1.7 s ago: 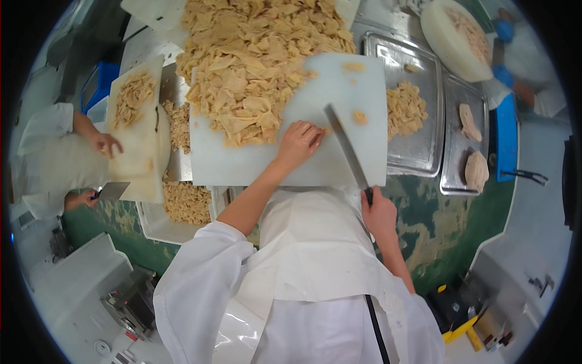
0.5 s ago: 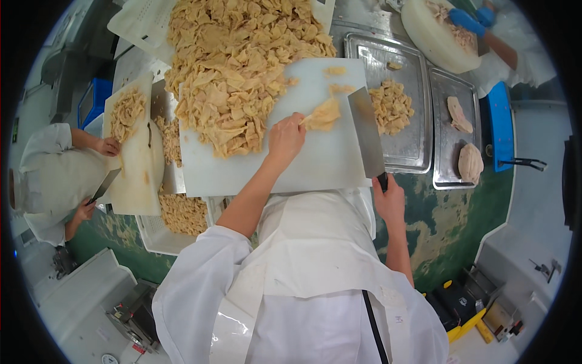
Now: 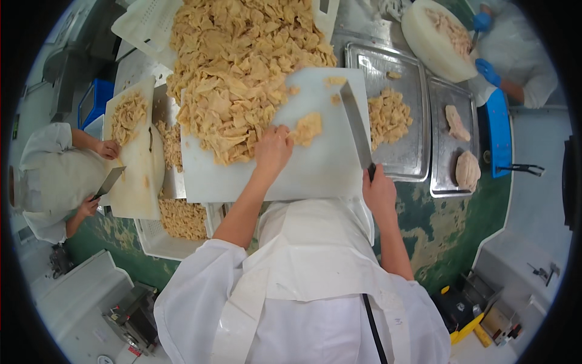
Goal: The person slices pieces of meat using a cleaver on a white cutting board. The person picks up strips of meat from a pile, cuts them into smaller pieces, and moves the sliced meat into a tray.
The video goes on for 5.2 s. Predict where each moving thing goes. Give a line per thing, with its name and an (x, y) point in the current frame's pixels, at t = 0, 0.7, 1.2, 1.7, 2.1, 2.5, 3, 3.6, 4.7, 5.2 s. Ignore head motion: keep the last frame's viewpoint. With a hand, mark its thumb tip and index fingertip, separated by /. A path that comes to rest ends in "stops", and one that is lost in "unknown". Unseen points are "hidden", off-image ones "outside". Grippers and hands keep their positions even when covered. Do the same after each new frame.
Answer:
steel cleaver with black handle: (359, 129) (362, 148) (361, 146) (343, 150) (326, 163) (377, 147) (365, 147) (331, 153) (379, 142) (366, 149)
broad pale yellow meat piece: (307, 129) (328, 125) (328, 132) (317, 136) (333, 134) hidden hidden hidden hidden hidden
pale yellow meat strip: hidden hidden hidden hidden hidden hidden (331, 126) (308, 133) hidden hidden
left hand: (285, 137)/(284, 131) (318, 128)/(315, 122) (318, 135)/(311, 125) (305, 140)/(303, 135) (270, 105)/(270, 96) (266, 86)/(266, 85) (327, 131)/(321, 121) (296, 144)/(294, 137) (248, 93)/(248, 80) (332, 129)/(331, 121)
right hand: (367, 172)/(375, 173) (368, 189)/(374, 187) (367, 191)/(374, 194) (355, 199)/(363, 199) (343, 204)/(351, 206) (377, 187)/(383, 189) (371, 188)/(377, 194) (349, 194)/(357, 197) (376, 181)/(382, 182) (367, 189)/(373, 190)

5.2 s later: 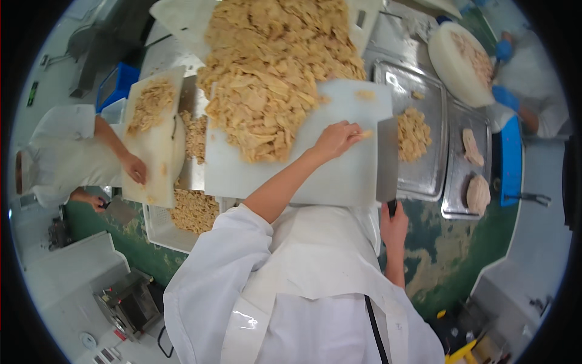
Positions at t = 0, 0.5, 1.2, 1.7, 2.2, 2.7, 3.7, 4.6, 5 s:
steel cleaver with black handle: (387, 164) (376, 164) (379, 160) (384, 159) (354, 165) (349, 177) (390, 164) (366, 168) (376, 163)
pale yellow meat strip: (365, 135) (349, 140) hidden hidden hidden hidden hidden hidden hidden
pale yellow meat strip: hidden hidden hidden (350, 133) (333, 147) (319, 163) hidden hidden hidden
long pale yellow meat strip: hidden hidden hidden hidden hidden hidden (355, 153) (333, 144) (347, 150)
left hand: (358, 140)/(357, 132) (336, 150)/(337, 145) (273, 90)/(271, 75) (346, 148)/(341, 131) (324, 161)/(323, 158) (315, 174)/(314, 169) (351, 162)/(350, 149) (327, 146)/(329, 141) (341, 158)/(342, 148)
right hand: (384, 202)/(389, 204) (382, 205)/(387, 210) (381, 200)/(387, 202) (385, 203)/(391, 208) (372, 205)/(380, 209) (365, 215)/(372, 218) (390, 208)/(394, 214) (371, 211)/(378, 213) (385, 207)/(391, 214)

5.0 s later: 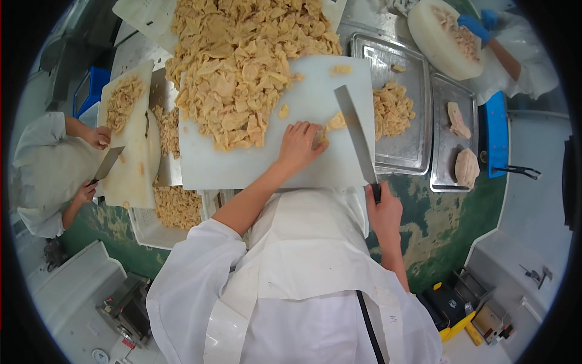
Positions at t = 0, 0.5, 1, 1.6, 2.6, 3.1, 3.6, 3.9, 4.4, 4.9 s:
steel cleaver with black handle: (357, 140) (347, 157) (372, 137) (374, 123) (349, 143) (338, 151) (389, 140) (340, 153) (374, 143) (376, 143)
long pale yellow meat strip: (326, 129) (322, 145) (323, 112) hidden hidden hidden hidden hidden hidden hidden
flat pale yellow meat piece: hidden hidden hidden (320, 100) (327, 128) (348, 122) hidden hidden hidden hidden
pale yellow meat strip: hidden hidden hidden hidden hidden hidden hidden hidden (347, 114) (346, 127)
left hand: (319, 137)/(320, 127) (303, 139)/(304, 136) (320, 117)/(323, 110) (315, 98)/(314, 92) (314, 135)/(313, 131) (294, 85)/(297, 78) (330, 136)/(330, 129) (287, 68)/(288, 60) (348, 117)/(343, 105) (334, 119)/(338, 115)
right hand: (371, 186)/(377, 192) (367, 192)/(374, 195) (376, 177)/(381, 180) (373, 163)/(377, 167) (365, 186)/(373, 190) (355, 196)/(362, 199) (392, 179)/(397, 185) (359, 192)/(366, 196) (376, 183)/(382, 188) (378, 183)/(382, 189)

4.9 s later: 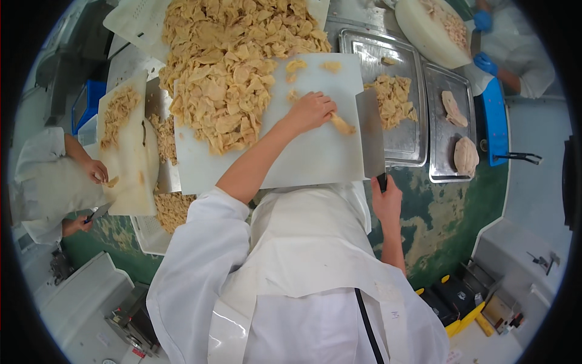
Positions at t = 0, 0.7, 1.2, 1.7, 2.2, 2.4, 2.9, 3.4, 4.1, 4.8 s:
steel cleaver with black handle: (371, 137) (347, 146) (353, 148) (341, 153) (375, 138) (390, 138) (364, 140) (343, 143) (339, 121) (319, 126)
pale yellow meat strip: (340, 123) (326, 133) (321, 135) (315, 138) (330, 102) hidden hidden hidden hidden hidden
curled yellow meat strip: (295, 67) (295, 67) (295, 67) (295, 67) (295, 67) (306, 80) (332, 113) (318, 123) (308, 124) (294, 124)
left hand: (327, 116)/(332, 111) (309, 139)/(311, 136) (308, 140)/(309, 139) (309, 143)/(309, 140) (331, 110)/(329, 98) (309, 71)/(304, 51) (324, 120)/(326, 113) (311, 130)/(306, 125) (303, 131)/(303, 129) (301, 129)/(300, 127)
right hand: (375, 177)/(380, 183) (362, 192)/(369, 195) (368, 191)/(376, 193) (355, 197)/(362, 200) (378, 178)/(383, 181) (387, 179)/(393, 184) (372, 181)/(378, 186) (357, 186)/(364, 191) (354, 163)/(363, 166) (343, 165)/(352, 164)

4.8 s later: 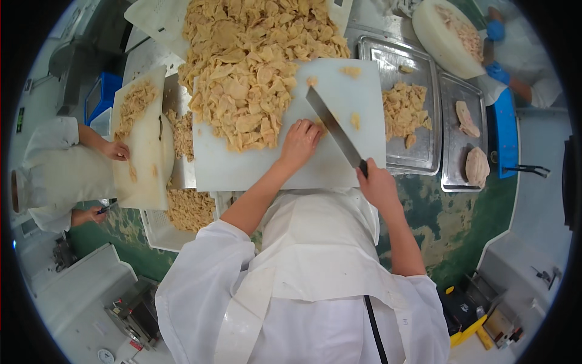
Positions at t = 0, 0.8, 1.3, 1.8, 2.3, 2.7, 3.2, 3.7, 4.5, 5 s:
steel cleaver with black handle: (336, 130) (346, 156) (370, 160) (376, 157) (358, 164) (356, 166) (347, 147) (383, 139) (355, 133) (383, 145)
small yellow meat strip: hidden hidden (344, 115) (348, 127) (347, 136) (336, 147) hidden hidden hidden hidden
broad pale yellow meat piece: hidden hidden hidden hidden hidden hidden hidden (341, 103) (323, 107) (350, 114)
left hand: (319, 132)/(318, 130) (317, 90)/(320, 85) (337, 122)/(337, 115) (343, 131)/(343, 127) (339, 143)/(338, 140) (315, 112)/(317, 107) (270, 69)/(263, 60) (324, 84)/(325, 84) (276, 99)/(274, 91) (330, 127)/(336, 122)
right hand: (359, 169)/(368, 169) (362, 197)/(370, 197) (382, 202)/(389, 207) (381, 203)/(387, 209) (367, 207)/(375, 210) (373, 207)/(381, 208) (367, 189)/(374, 190) (391, 178)/(396, 181) (364, 174)/(371, 178) (388, 187)/(393, 193)

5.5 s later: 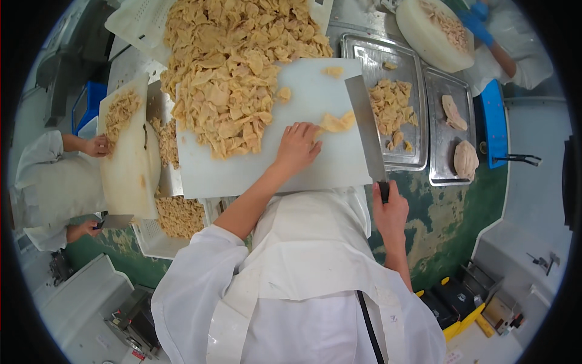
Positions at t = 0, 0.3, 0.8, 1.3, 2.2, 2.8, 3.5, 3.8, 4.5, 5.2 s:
steel cleaver with black handle: (367, 135) (365, 143) (357, 142) (355, 142) (361, 144) (329, 152) (368, 142) (343, 143) (348, 141) (348, 144)
broad pale yellow meat piece: (336, 123) (334, 126) (327, 130) (321, 136) hidden hidden hidden hidden hidden hidden
pale yellow meat strip: hidden hidden hidden hidden hidden hidden (326, 118) (311, 122) (318, 124) (307, 133)
left hand: (313, 140)/(317, 130) (314, 142)/(316, 138) (314, 148)/(311, 142) (313, 151)/(312, 148) (298, 102)/(300, 99) (267, 86)/(267, 80) (324, 124)/(321, 105) (299, 129)/(297, 120) (306, 133)/(306, 130) (301, 140)/(299, 137)
right hand: (377, 186)/(384, 191) (375, 191)/(382, 195) (368, 192)/(376, 195) (365, 190)/(373, 194) (369, 184)/(376, 187) (348, 192)/(355, 194) (372, 183)/(378, 189) (354, 185)/(362, 189) (359, 182)/(367, 184) (358, 187)/(366, 189)

